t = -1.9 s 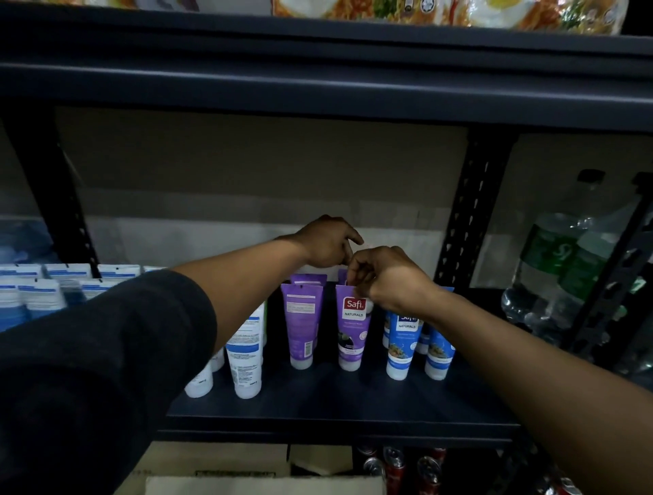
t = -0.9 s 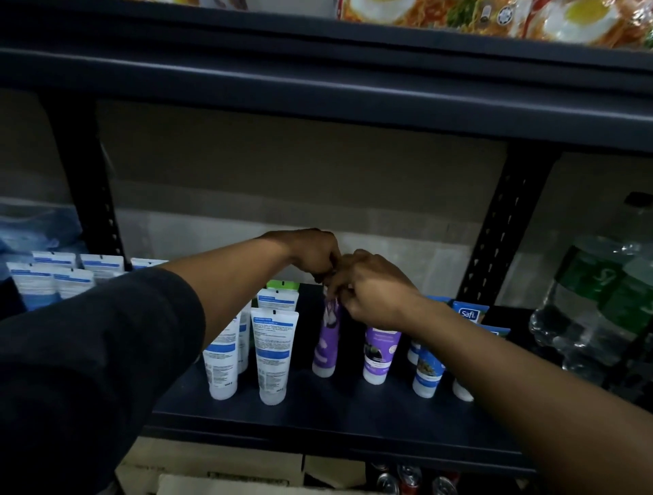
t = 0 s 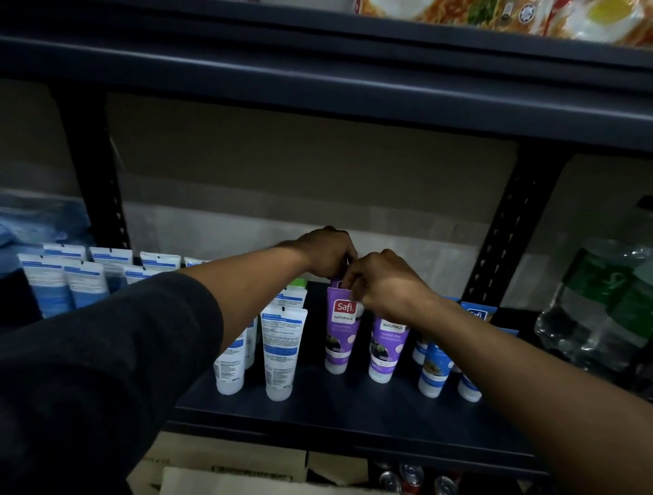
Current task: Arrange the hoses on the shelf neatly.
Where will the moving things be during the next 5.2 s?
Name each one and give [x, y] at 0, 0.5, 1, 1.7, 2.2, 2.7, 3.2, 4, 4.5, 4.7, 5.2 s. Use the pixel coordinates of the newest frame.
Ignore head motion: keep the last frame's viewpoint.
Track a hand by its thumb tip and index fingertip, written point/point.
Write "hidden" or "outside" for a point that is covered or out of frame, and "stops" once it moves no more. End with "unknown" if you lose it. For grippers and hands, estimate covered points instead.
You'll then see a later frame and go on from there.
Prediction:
green Safi tube: hidden [250, 277] [249, 277] [255, 277] [247, 276] [229, 277] stops
white tube with orange band: [231, 362] [231, 362] [231, 362] [231, 362] [231, 362] [231, 362] [231, 362] [231, 362] [231, 362] [231, 362] [230, 347]
white tube with orange band: [251, 342] [251, 342] [251, 342] [251, 342] [251, 342] [233, 292] [238, 293] [255, 297] stops
white tube with orange band: [291, 298] [291, 298] [291, 298] [291, 298] [291, 298] [285, 297] [285, 298] [285, 295] [283, 296] [258, 313] [258, 313]
left hand: [343, 267]/[351, 276] [283, 251]/[290, 252] [274, 261]/[285, 256] [260, 257]/[284, 251] [260, 256]/[285, 253] [254, 257]/[261, 265] [265, 279]/[248, 284] [249, 278]/[260, 272] [250, 278]/[261, 271] [253, 267]/[261, 266] [258, 301]/[235, 314]
right hand: [358, 291]/[341, 284] [309, 254]/[294, 255] [292, 273]/[282, 279] [306, 270]/[293, 269] [300, 272]/[290, 271] [274, 285]/[272, 288] [291, 281]/[284, 290] [301, 287]/[289, 281] [300, 287]/[292, 279] [301, 280]/[290, 274] [276, 303]/[274, 319]

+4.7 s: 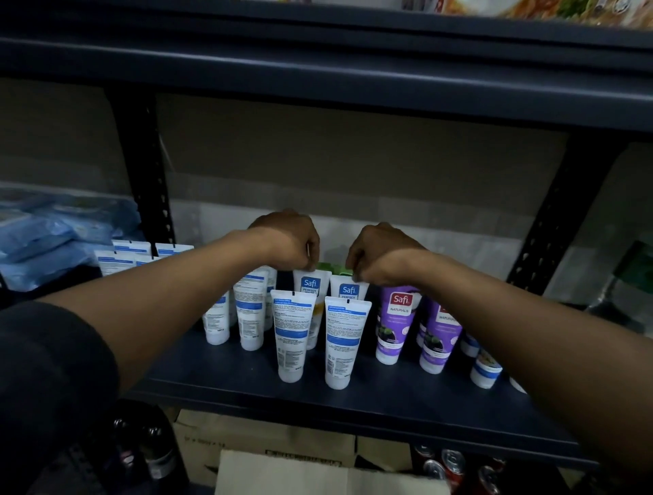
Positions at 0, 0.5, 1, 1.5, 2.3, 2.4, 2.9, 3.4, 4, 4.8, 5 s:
white tube with yellow band: [216, 319] [216, 319] [216, 319] [216, 319] [204, 301] [207, 302] [203, 310] [213, 305] stops
white tube with yellow band: hidden hidden hidden hidden hidden hidden hidden hidden [247, 260] [260, 263] [261, 261]
left hand: [312, 261]/[319, 260] [324, 294]/[300, 306] [294, 301]/[306, 280] [293, 295]/[302, 290] [220, 255]/[236, 254] [218, 260]/[229, 263] [224, 271]/[214, 279] [206, 273]/[217, 264] [210, 263]/[219, 258] [233, 253]/[242, 244] [225, 248]/[242, 242]
right hand: [358, 273]/[346, 268] [343, 296]/[343, 311] [348, 314]/[341, 294] [355, 307]/[348, 294] [257, 260]/[248, 265] [253, 262]/[244, 265] [225, 272]/[247, 280] [249, 283]/[244, 260] [253, 254]/[244, 257] [254, 258]/[259, 253] [265, 256]/[262, 244]

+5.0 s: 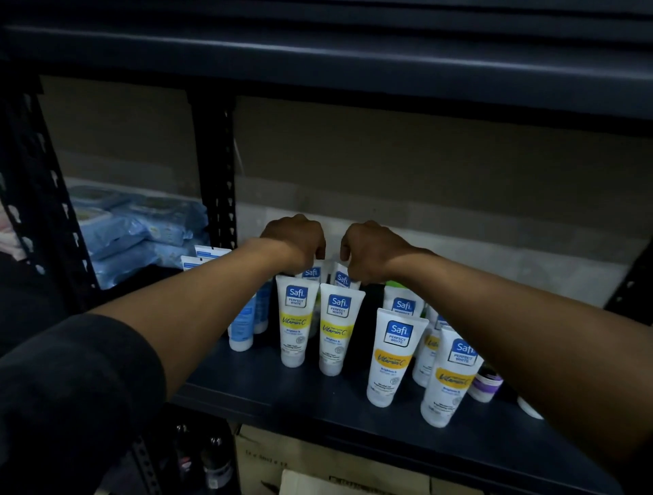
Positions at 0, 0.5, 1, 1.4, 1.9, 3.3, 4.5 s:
blue and white tube: [214, 327] [214, 327] [214, 327] [214, 327] [214, 327] [214, 327] [183, 305]
blue and white tube: [219, 257] [219, 257] [219, 257] [209, 252] [212, 257] [224, 257] [228, 270]
blue and white tube: [262, 307] [262, 307] [262, 307] [261, 281] [262, 284] [265, 285] hidden
left hand: [307, 260]/[323, 254] [303, 255]/[320, 255] [275, 228]/[287, 228] [234, 235]/[248, 235] [238, 241]/[244, 243] [222, 245]/[237, 240] [201, 261]/[213, 257]
right hand: [351, 271]/[346, 257] [354, 267]/[348, 261] [302, 232]/[298, 237] [261, 251]/[259, 254] [261, 251]/[257, 251] [251, 235]/[250, 242] [255, 270]/[242, 263]

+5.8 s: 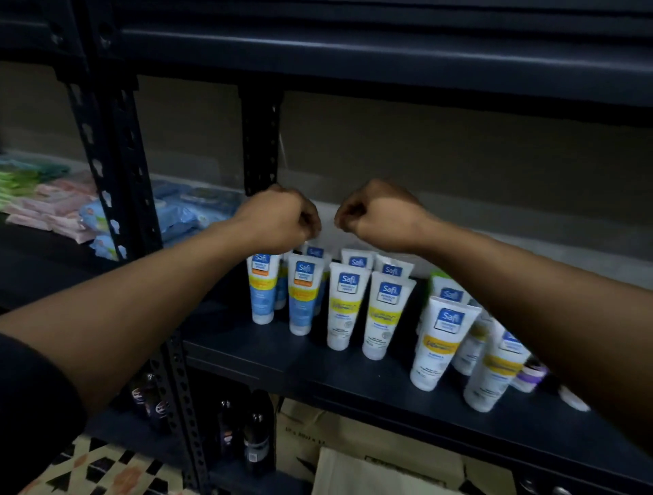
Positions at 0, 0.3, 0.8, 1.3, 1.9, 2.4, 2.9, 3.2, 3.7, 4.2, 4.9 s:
white tube with orange band: [441, 345] [441, 345] [441, 345] [445, 349] [450, 351] [396, 347] [265, 317] [213, 301] [199, 299] [204, 300] [205, 300]
white tube with orange band: [498, 367] [498, 367] [498, 367] [501, 367] [504, 368] [444, 371] [326, 330] [265, 304] [232, 291] stops
left hand: [311, 226]/[321, 227] [426, 261]/[430, 260] [469, 340]/[465, 294] [457, 311]/[457, 299] [466, 318]/[476, 304] [409, 311]/[419, 296] [267, 282]/[284, 274] [210, 261]/[228, 257] [193, 246]/[211, 242] [206, 256]/[219, 248] [203, 250]/[220, 248]
right hand: [346, 220]/[335, 225] [452, 237]/[440, 244] [546, 348]/[553, 304] [517, 348]/[532, 323] [526, 337]/[505, 315] [462, 334]/[443, 322] [342, 296]/[329, 295] [273, 274]/[273, 274] [233, 253]/[237, 256] [224, 248]/[231, 249] [228, 248]/[227, 248]

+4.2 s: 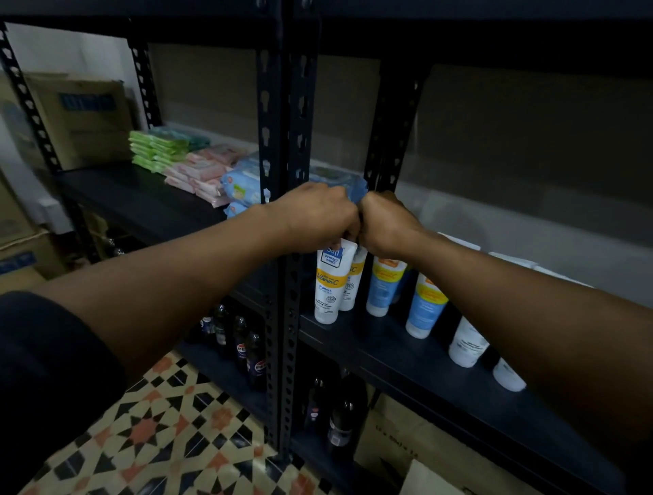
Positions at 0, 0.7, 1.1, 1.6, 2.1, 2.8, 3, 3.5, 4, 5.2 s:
left hand: [341, 237]/[352, 230] [339, 230]/[353, 230] [337, 228]/[349, 231] [333, 227]/[350, 231] [332, 223]/[348, 230] [350, 230]/[360, 232] [374, 213]/[383, 216] [398, 188]/[386, 194] [387, 216]/[377, 209] [371, 238]/[373, 221]
right hand: [355, 230]/[361, 233] [358, 231]/[356, 231] [359, 232]/[361, 233] [362, 225]/[354, 228] [361, 228]/[359, 231] [377, 210]/[362, 208] [417, 198]/[397, 198] [400, 269]/[388, 251] [324, 322]/[360, 285] [312, 324]/[354, 288]

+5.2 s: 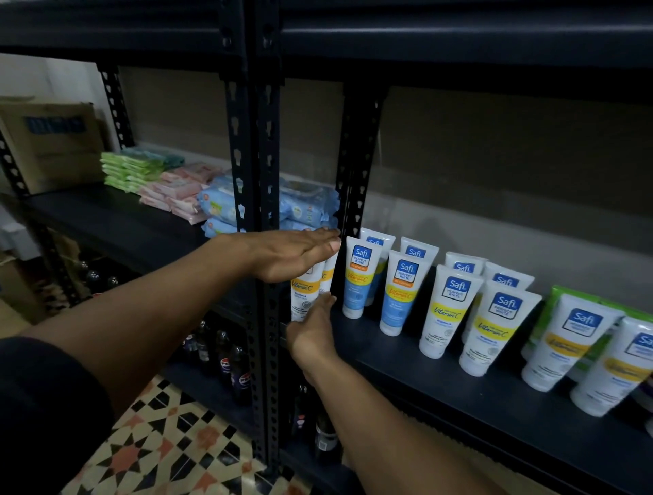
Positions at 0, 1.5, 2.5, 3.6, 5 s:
white tube with orange band: [305, 290] [317, 282] stops
white tube with orange band: [329, 276] [350, 262] [350, 262] hidden hidden
white tube with orange band: [566, 344] outside [518, 366] [348, 303] [350, 303]
white tube with orange band: [618, 368] [634, 373] [535, 374] [364, 298] [364, 294]
left hand: [338, 245]/[342, 230] [612, 315]/[621, 308] [480, 301]/[493, 305] [351, 258]/[364, 260] [347, 263]/[359, 261]
right hand: [291, 330]/[329, 293] outside/[645, 310] [565, 338]/[549, 331] [368, 256]/[373, 261] [369, 250]/[369, 247]

